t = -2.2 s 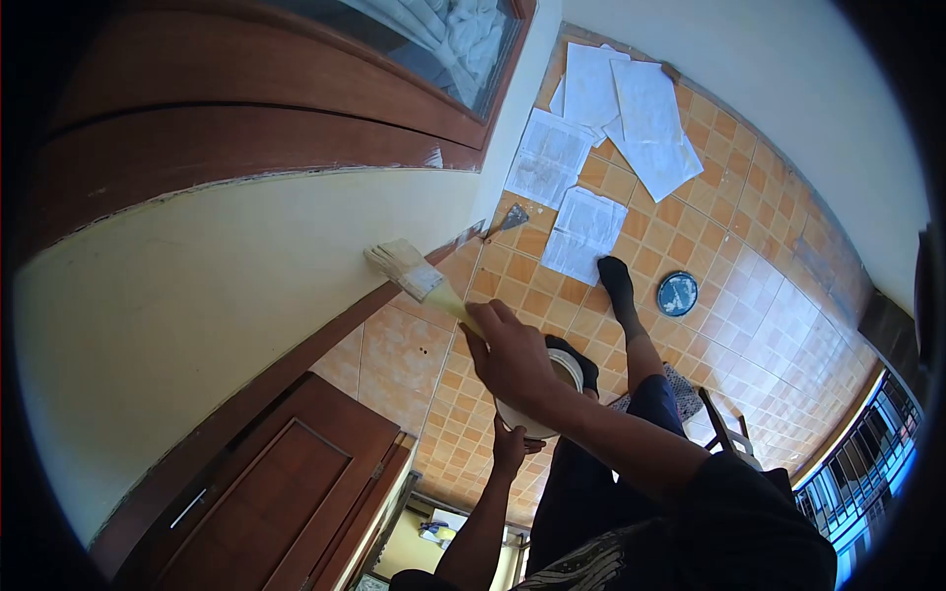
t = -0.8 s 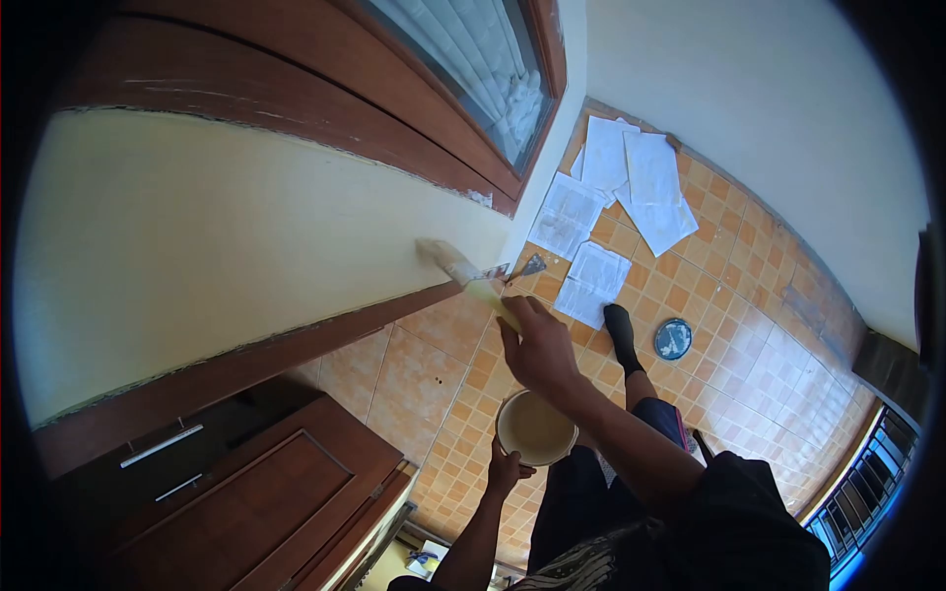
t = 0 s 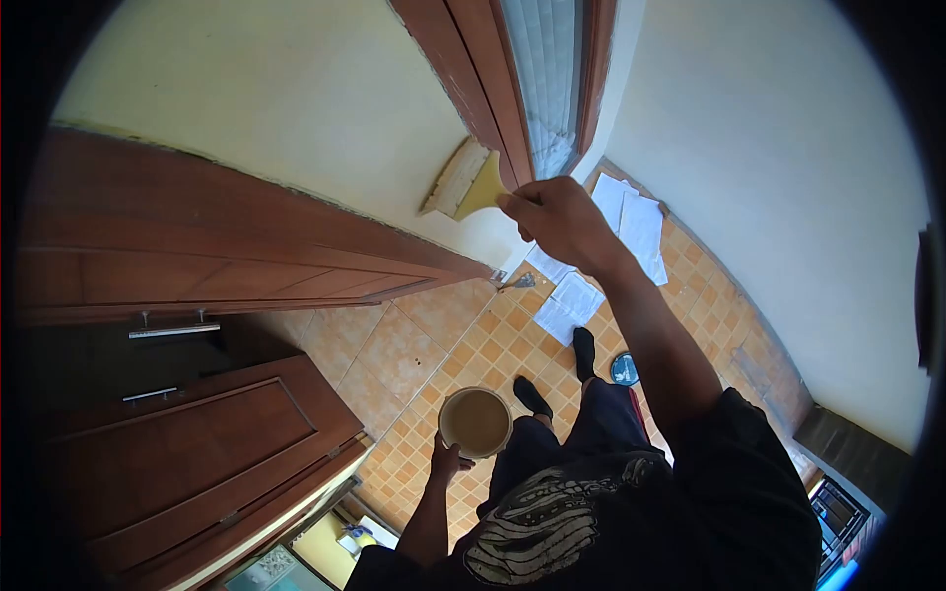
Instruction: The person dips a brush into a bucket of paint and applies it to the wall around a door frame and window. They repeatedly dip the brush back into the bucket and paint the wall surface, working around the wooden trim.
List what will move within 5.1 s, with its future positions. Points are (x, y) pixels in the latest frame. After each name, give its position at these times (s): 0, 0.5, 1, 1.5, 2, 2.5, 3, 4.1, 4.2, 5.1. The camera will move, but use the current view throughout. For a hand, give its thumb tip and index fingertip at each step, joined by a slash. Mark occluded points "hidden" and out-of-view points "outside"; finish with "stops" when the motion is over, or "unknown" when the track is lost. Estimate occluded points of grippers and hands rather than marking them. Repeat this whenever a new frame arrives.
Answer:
wide paintbrush with pale yellow handle: (479, 186) (474, 168) (495, 205) hidden (439, 218) (245, 141) (239, 120) (279, 158) (393, 203) (415, 166)
paint bucket: (475, 421) (454, 427) (461, 433) (437, 429) (430, 446) (438, 446) (437, 448) (430, 448) (427, 451) (433, 444)
left hand: (458, 445)/(445, 430) (438, 457)/(424, 439) (439, 461)/(427, 443) (420, 456)/(412, 444) (413, 472)/(405, 461) stops
right hand: (507, 200)/(525, 229) (506, 197)/(509, 210) (509, 216)/(526, 242) unknown

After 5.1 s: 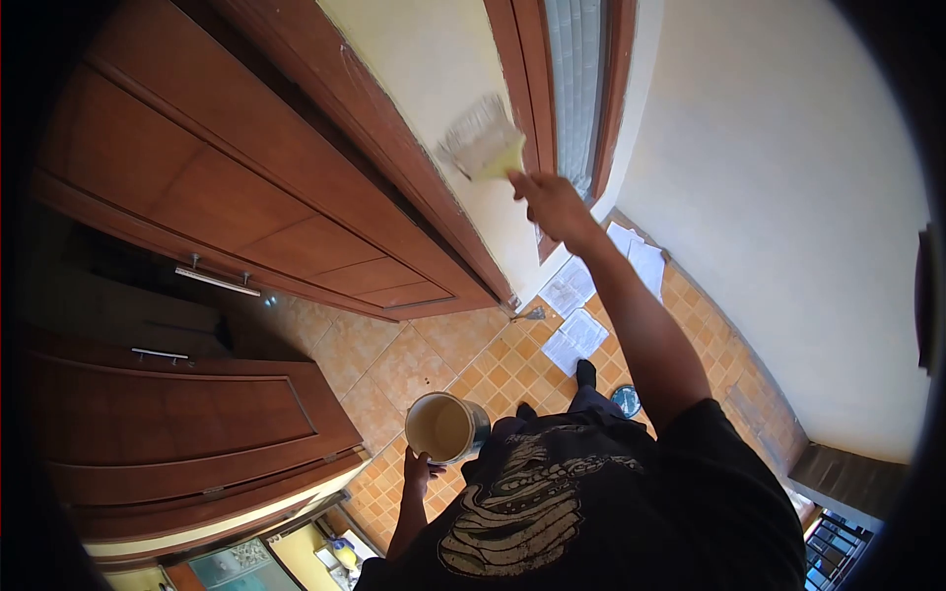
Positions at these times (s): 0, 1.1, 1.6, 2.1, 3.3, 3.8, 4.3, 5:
wide paintbrush with pale yellow handle: (497, 152) (528, 259) (510, 287) (521, 301) (515, 238) (516, 253) (528, 231) (534, 254)
paint bucket: (446, 427) (442, 438) (465, 418) (460, 434) (467, 431) (467, 423) (488, 409) (493, 399)
left hand: (429, 454)/(422, 443) (421, 465)/(410, 452) (446, 447)/(435, 434) (440, 458)/(426, 446) (445, 454)/(435, 443) (447, 448)/(434, 436) (468, 435)/(457, 424) (475, 425)/(461, 416)
right hand: (511, 170)/(520, 200) (534, 269)/(540, 280) (513, 306)/(519, 310) (526, 321)/(531, 315) (524, 248)/(522, 262) (525, 266)/(524, 274) (536, 241)/(536, 254) (540, 263)/(544, 274)

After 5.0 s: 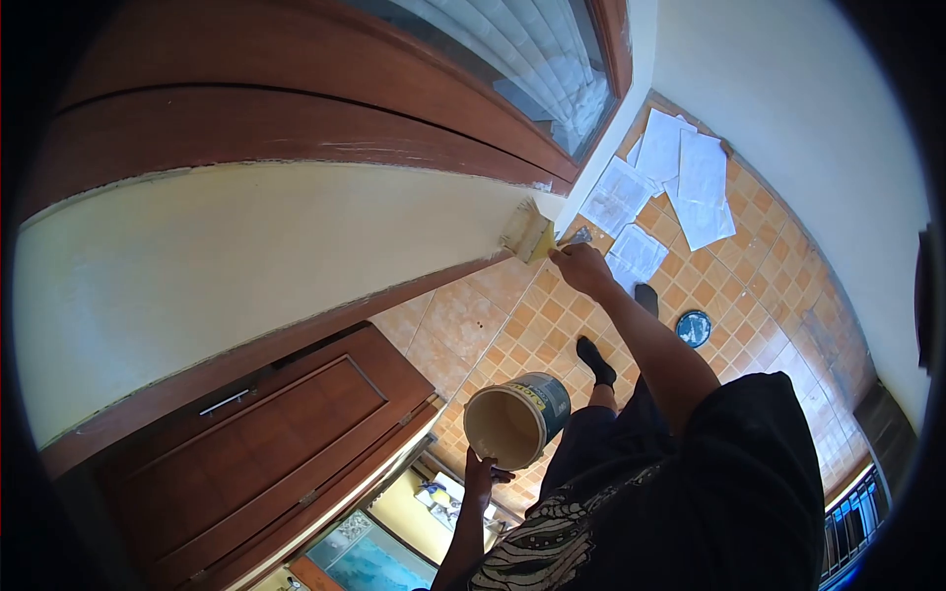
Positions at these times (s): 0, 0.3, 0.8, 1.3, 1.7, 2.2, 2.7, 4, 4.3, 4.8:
wide paintbrush with pale yellow handle: (538, 238) (485, 236) (282, 291) (555, 234) (381, 355) (536, 242) (514, 259) (569, 229) (578, 224) (570, 221)
paint bucket: (516, 420) (521, 423) (509, 418) (507, 413) (489, 397) (463, 390) (484, 385) (566, 352) stops
left hand: (495, 460)/(484, 441) (501, 463)/(493, 444) (489, 457)/(481, 439) (484, 458)/(475, 435) (462, 430)/(458, 411) (435, 423)/(427, 396) (452, 419)/(447, 393) (545, 373)/(538, 359) stops
right hand: (547, 254)/(558, 259) (508, 253)/(522, 269) (335, 368)/(381, 308) (565, 247)/(576, 257) (445, 414)/(461, 373) (551, 259)/(562, 261) (533, 274)/(546, 286) (581, 238)/(584, 245) (583, 231)/(588, 237) (575, 232)/(579, 238)

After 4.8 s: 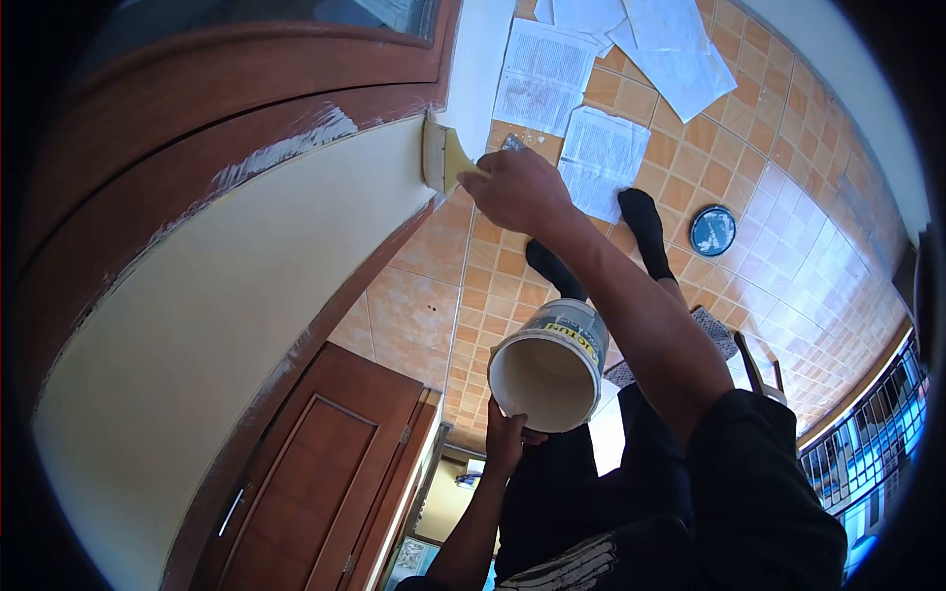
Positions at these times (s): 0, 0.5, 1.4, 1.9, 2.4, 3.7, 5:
wide paintbrush with pale yellow handle: (451, 160) (461, 173) (342, 353) (488, 149) (473, 158) hidden hidden
paint bucket: (548, 366) (547, 361) (552, 341) (554, 330) (572, 337) (407, 515) (411, 540)
right hand: (469, 179)/(487, 184) (478, 200)/(490, 201) (413, 391)/(440, 373) (506, 156)/(514, 160) (491, 170)/(505, 168) unknown

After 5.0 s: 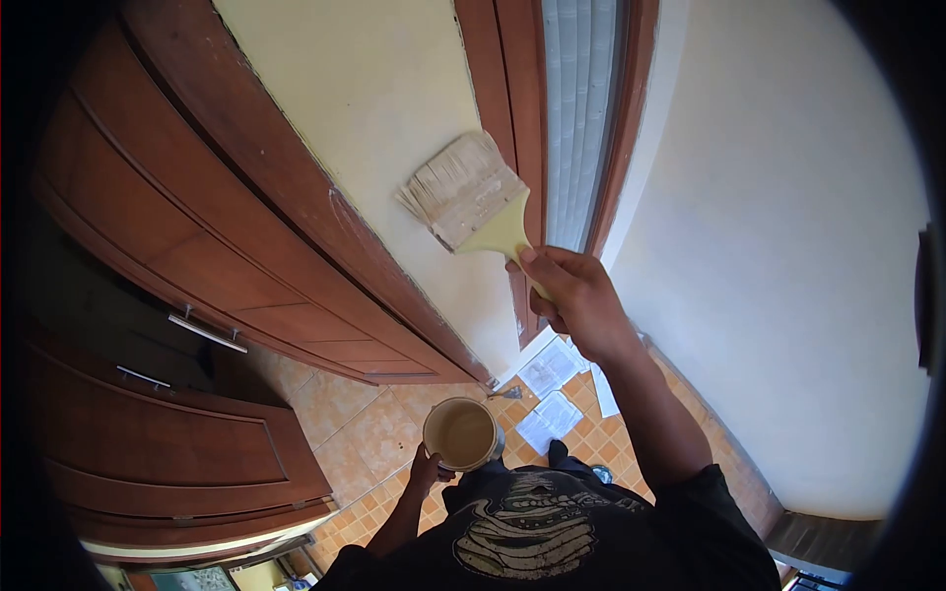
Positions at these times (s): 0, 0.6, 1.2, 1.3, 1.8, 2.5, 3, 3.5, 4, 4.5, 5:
wide paintbrush with pale yellow handle: (488, 214) (492, 187) (506, 298) (495, 257) (505, 303) (457, 163) (518, 339) (521, 343) (534, 259) outside (508, 302)
paint bucket: (463, 433) (463, 426) (456, 433) (456, 435) (456, 440) (440, 440) (431, 455) (443, 447) (443, 441) (447, 430) (426, 449)
left hand: (440, 456)/(432, 441) (440, 448)/(434, 435) (433, 457)/(428, 444) (433, 459)/(429, 446) (434, 463)/(428, 451) (417, 462)/(412, 451) (410, 476)/(400, 464) (419, 468)/(413, 454) (418, 461)/(414, 449) (425, 454)/(421, 444) (411, 475)/(405, 464)
right hand: (527, 249)/(513, 277) (538, 213)/(527, 238) (528, 308)/(524, 327) (523, 265)/(519, 288) (518, 323)/(518, 338) (523, 227)/(510, 254) (532, 357)/(531, 363) (530, 355)/(528, 366) (558, 286)/(547, 305) outside/(593, 23) (534, 332)/(522, 345)

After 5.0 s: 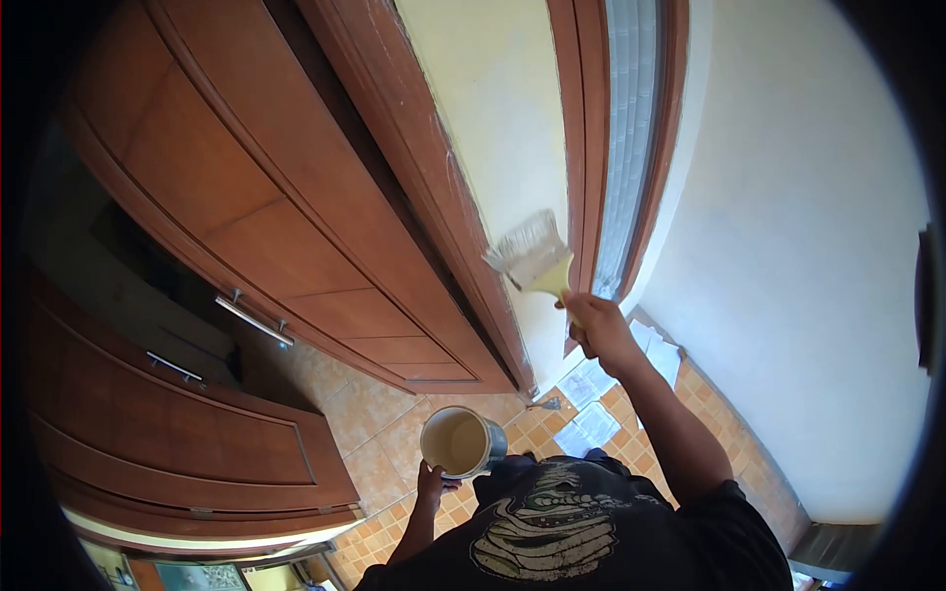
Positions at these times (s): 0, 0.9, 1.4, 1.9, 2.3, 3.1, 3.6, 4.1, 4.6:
wide paintbrush with pale yellow handle: (544, 267) (539, 262) (554, 284) (558, 345) (571, 289) (536, 335) (535, 361) (549, 334) (548, 350)
paint bucket: (461, 442) (478, 433) (481, 446) (493, 447) (490, 436) (475, 434) (475, 440) stops
left hand: (444, 467)/(438, 457) (456, 454)/(452, 446) (458, 466)/(448, 454) (468, 458)/(461, 446) (462, 445)/(459, 434) (449, 435)/(449, 422) (448, 439)/(449, 428) (447, 446)/(446, 435) (450, 447)/(450, 435)
right hand: (569, 293)/(558, 311) (555, 283)/(554, 303) (570, 300)/(567, 314) (566, 354)/(565, 365) (590, 311)/(586, 317) (552, 363)/(555, 346) (551, 385)/(551, 374) (569, 352)/(569, 344) (566, 365)/(564, 357)

